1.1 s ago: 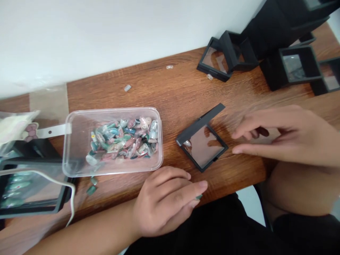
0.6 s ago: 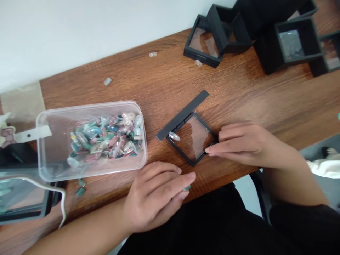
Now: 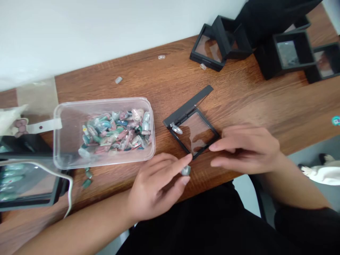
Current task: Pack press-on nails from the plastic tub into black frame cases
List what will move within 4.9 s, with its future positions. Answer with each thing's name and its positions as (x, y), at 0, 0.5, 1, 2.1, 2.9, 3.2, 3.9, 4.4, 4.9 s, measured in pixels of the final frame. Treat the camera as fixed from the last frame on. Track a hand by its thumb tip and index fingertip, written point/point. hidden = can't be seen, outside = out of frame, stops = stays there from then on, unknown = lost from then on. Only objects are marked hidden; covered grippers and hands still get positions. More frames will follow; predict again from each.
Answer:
green press-on nail: (185, 171) (183, 168) (206, 176) (210, 105) stops
silver press-on nail: hidden hidden (183, 169) (182, 167) (180, 165) (182, 168) (184, 172) (188, 177) (193, 171)
left hand: (185, 177)/(197, 158) (185, 175)/(196, 153) (186, 178)/(198, 157) (185, 177)/(187, 154) (181, 176)/(184, 150) (183, 180)/(183, 147) (187, 185)/(188, 152) (193, 190)/(190, 173) (192, 188)/(190, 164)
right hand: (210, 164)/(210, 153) (192, 163)/(185, 163) (208, 166)/(201, 170) (216, 108)/(213, 107) (199, 154)/(193, 147) (190, 173)/(181, 166) (191, 182)/(181, 170) (195, 181)/(180, 179) (202, 171)/(197, 175)

